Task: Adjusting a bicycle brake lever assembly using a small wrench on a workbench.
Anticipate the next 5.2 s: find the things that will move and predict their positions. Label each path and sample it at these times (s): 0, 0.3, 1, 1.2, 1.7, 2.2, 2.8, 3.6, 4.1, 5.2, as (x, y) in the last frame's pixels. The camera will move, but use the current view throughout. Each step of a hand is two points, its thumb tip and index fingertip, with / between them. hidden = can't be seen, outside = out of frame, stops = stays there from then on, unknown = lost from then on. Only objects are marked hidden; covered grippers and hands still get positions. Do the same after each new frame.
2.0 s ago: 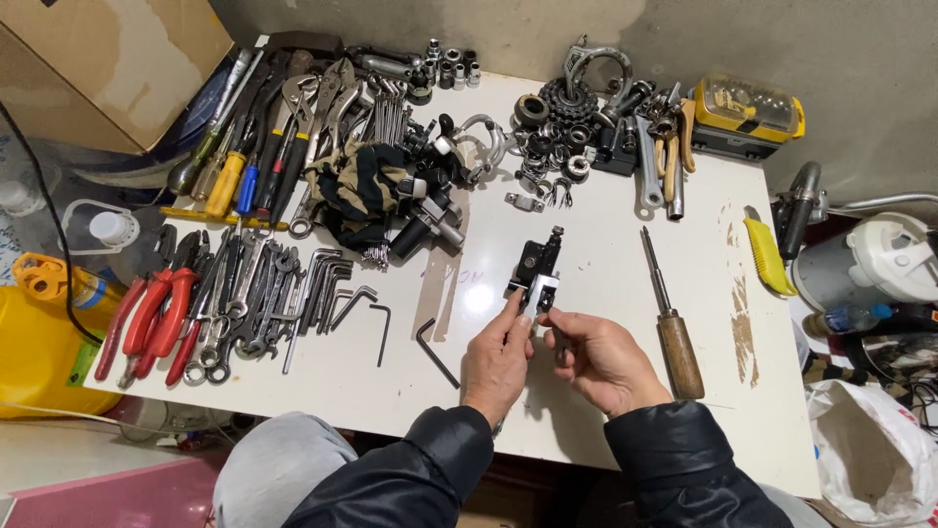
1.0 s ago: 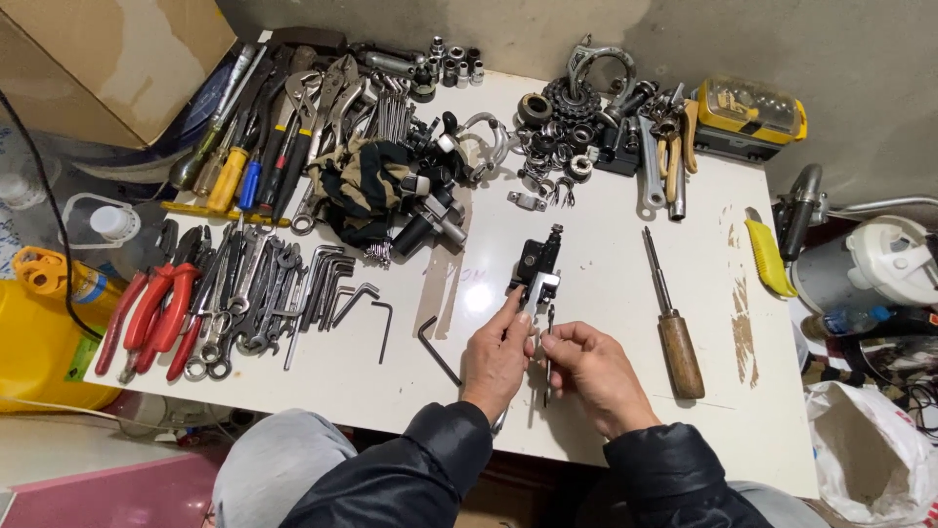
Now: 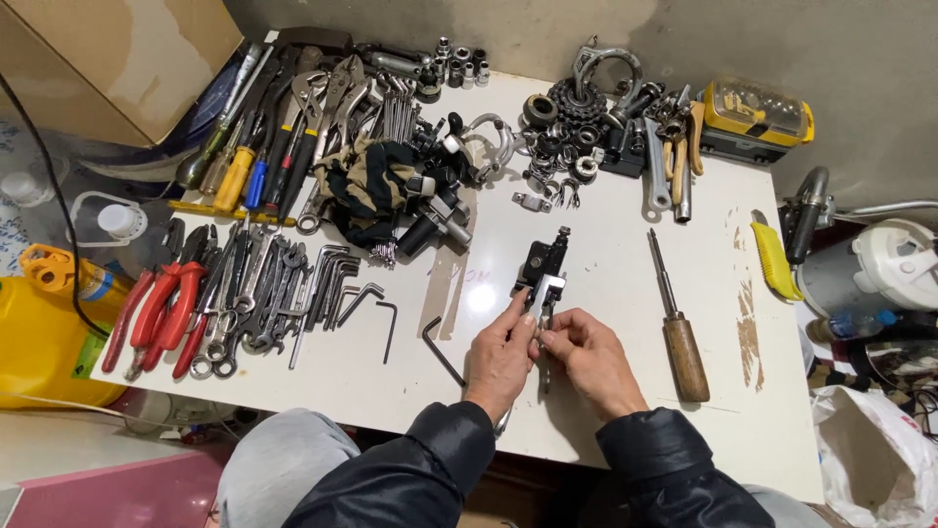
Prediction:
small open-ended wrench: (545, 346) (550, 349) (555, 339) (549, 342) (544, 346) (549, 347) (551, 339) (554, 362) (562, 355) (574, 339)
right hand: (533, 338)/(533, 336) (536, 340)/(536, 342) (552, 312)/(546, 324) (544, 317)/(541, 328) (540, 339)/(543, 339) (542, 328)/(539, 338) (545, 318)/(542, 329) (545, 346)/(545, 348) (551, 332)/(541, 336) (564, 306)/(550, 322)

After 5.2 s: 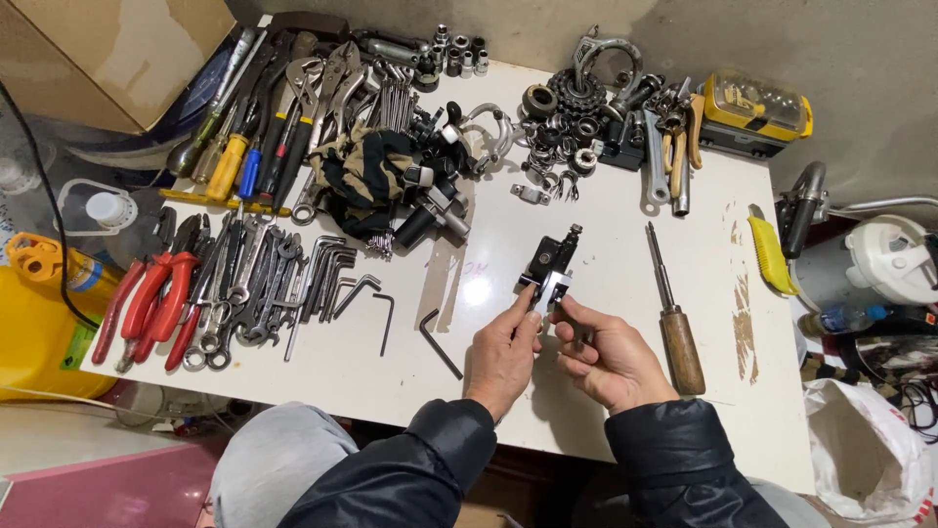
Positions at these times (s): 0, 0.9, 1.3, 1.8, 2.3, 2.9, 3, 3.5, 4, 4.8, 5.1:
small open-ended wrench: (573, 331) (574, 326) (568, 353) (561, 350) (564, 339) (565, 336) (564, 337) (560, 343) (547, 343) (567, 341) (572, 341)
right hand: (563, 299)/(549, 315) (562, 300)/(557, 311) (560, 327)/(547, 325) (558, 330)/(539, 335) (561, 315)/(546, 324) (562, 310)/(544, 322) (560, 310)/(544, 321) (554, 334)/(558, 340) (539, 348)/(544, 347) (564, 328)/(560, 335) (567, 318)/(559, 328)

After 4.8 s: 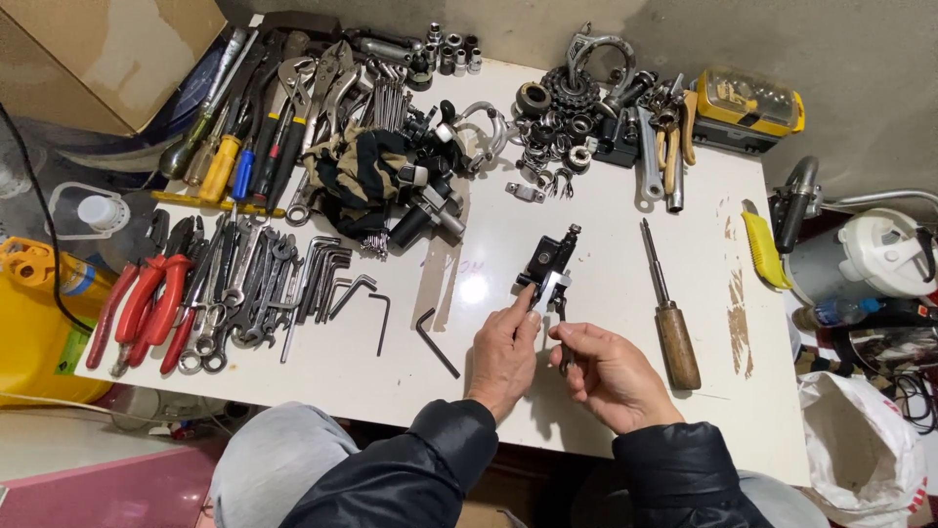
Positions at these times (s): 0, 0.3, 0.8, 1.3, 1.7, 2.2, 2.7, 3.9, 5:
small open-ended wrench: (563, 339) (568, 338) (544, 343) (556, 346) (569, 340) (544, 344) (549, 351) (561, 341) (566, 341)
right hand: (560, 326)/(557, 333) (563, 316)/(555, 326) (536, 344)/(541, 348) (553, 339)/(550, 345) (564, 320)/(559, 331) (537, 346)/(540, 350) (546, 348)/(544, 355) (556, 322)/(551, 330) (561, 325)/(553, 329)

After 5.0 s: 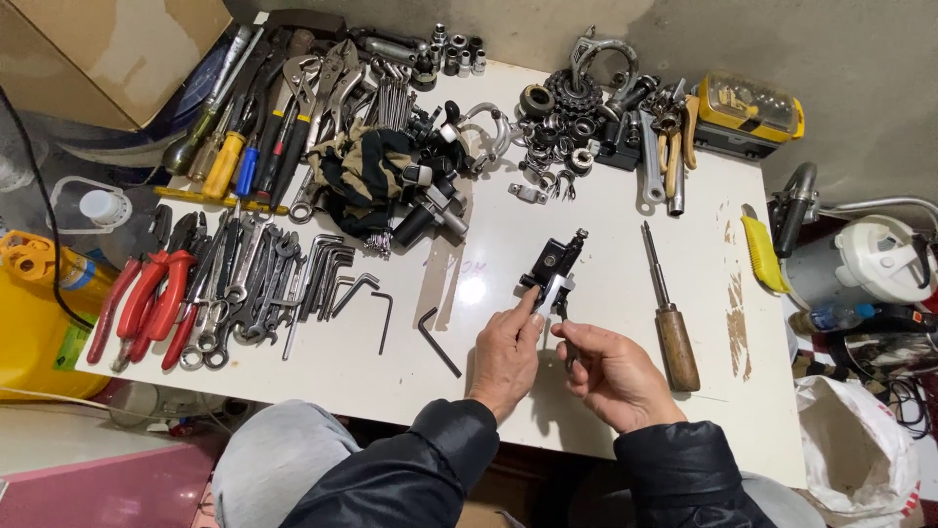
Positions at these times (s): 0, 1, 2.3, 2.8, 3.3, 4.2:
small open-ended wrench: (569, 342) (553, 352) (551, 352) (563, 344) stops
right hand: (564, 326)/(556, 330) (544, 348)/(545, 351) (544, 348)/(546, 349) (561, 328)/(554, 334) (550, 333)/(551, 337) (560, 342)/(558, 348)

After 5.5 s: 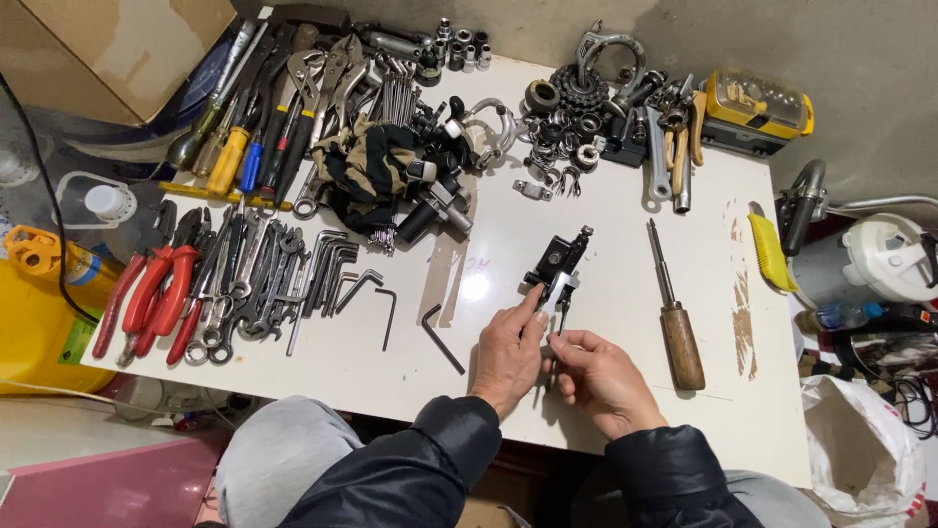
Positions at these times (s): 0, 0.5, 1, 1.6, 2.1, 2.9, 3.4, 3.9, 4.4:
small open-ended wrench: (557, 343) (566, 351) (571, 342) (560, 350) (602, 346) hidden hidden hidden hidden
right hand: (553, 339)/(554, 341) (564, 343)/(558, 348) (569, 322)/(564, 335) (552, 342)/(550, 344) (592, 347)/(600, 345) (574, 297)/(563, 315) (564, 307)/(569, 299) (570, 297)/(567, 305) (575, 294)/(568, 309)

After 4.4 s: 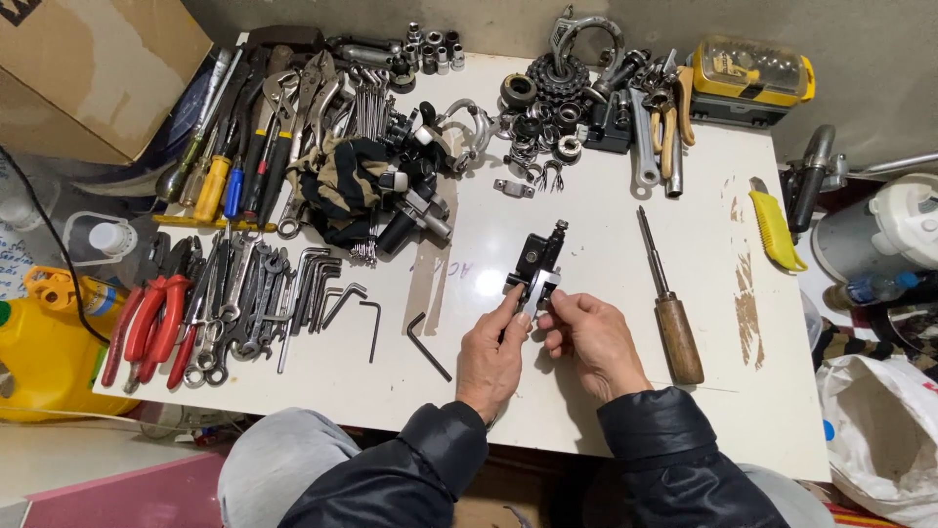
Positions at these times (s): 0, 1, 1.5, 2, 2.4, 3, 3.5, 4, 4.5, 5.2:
small metal nut: hidden hidden hidden (548, 294) (566, 308) hidden hidden hidden (576, 287) (576, 287)
left hand: (519, 315)/(517, 284) (520, 313)/(519, 284) (520, 313)/(519, 284) (520, 313)/(519, 284) (521, 315)/(519, 286) (524, 315)/(521, 285) (524, 315)/(525, 287) (513, 316)/(518, 289) (501, 316)/(490, 289) (501, 294)/(497, 276)
right hand: (552, 293)/(547, 309) (558, 289)/(551, 305) (554, 293)/(552, 294) (547, 303)/(550, 297) (580, 298)/(583, 288) (558, 293)/(568, 267) (548, 294)/(558, 278) (526, 312)/(555, 276) (529, 314)/(555, 293) (533, 310)/(552, 293)

